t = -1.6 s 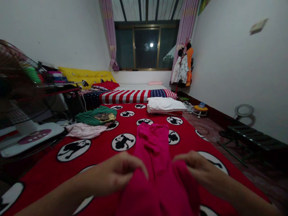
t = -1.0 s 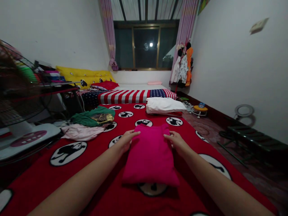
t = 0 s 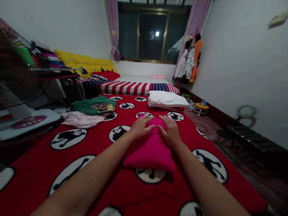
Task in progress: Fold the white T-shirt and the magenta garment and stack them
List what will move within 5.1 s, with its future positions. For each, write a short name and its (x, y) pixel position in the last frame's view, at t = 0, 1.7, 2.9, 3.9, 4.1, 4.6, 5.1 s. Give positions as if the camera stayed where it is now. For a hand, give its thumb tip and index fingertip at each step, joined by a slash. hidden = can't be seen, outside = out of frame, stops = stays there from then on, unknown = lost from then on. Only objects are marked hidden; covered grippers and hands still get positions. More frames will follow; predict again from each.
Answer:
magenta buttoned shirt: (152, 146) hidden (155, 126) (153, 126) (152, 126) (151, 126) (151, 131)
left hand: (151, 126)/(152, 118) (118, 108)/(123, 112) (137, 127)/(138, 127) (137, 123)/(131, 125) (133, 131)/(127, 131) (136, 120)/(132, 121) (138, 124)/(136, 120)

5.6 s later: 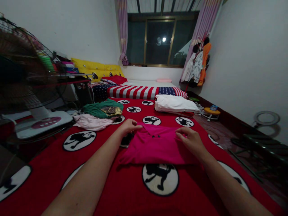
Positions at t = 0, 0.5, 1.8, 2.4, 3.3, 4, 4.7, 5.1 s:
magenta buttoned shirt: (158, 146) (155, 145) (155, 145) (155, 146) (159, 147) (159, 145) (156, 146) (151, 119)
left hand: (144, 126)/(138, 128) (137, 126)/(136, 118) (135, 119)/(137, 116) (139, 120)/(135, 116) (151, 124)/(152, 123) (150, 123)/(149, 123) (129, 119)/(132, 118) (132, 122)/(135, 121)
right hand: (176, 132)/(175, 132) (163, 128)/(162, 128) (152, 125)/(152, 125) (159, 123)/(158, 122) (178, 129)/(179, 127) (181, 128)/(181, 127) (177, 137)/(177, 134) (156, 90)/(157, 85)

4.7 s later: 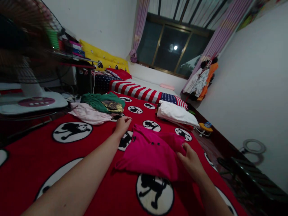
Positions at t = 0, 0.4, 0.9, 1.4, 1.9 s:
magenta buttoned shirt: (153, 155) (155, 126) (181, 94) (177, 111) (177, 111)
left hand: (130, 120)/(132, 119) (132, 123)/(135, 123) (133, 123)/(135, 124) (133, 123)/(135, 124) (133, 127)/(136, 127)
right hand: (177, 151)/(178, 147) (169, 99)/(170, 93) (194, 87)/(196, 86) (169, 127)/(170, 124) (146, 146)/(145, 144)

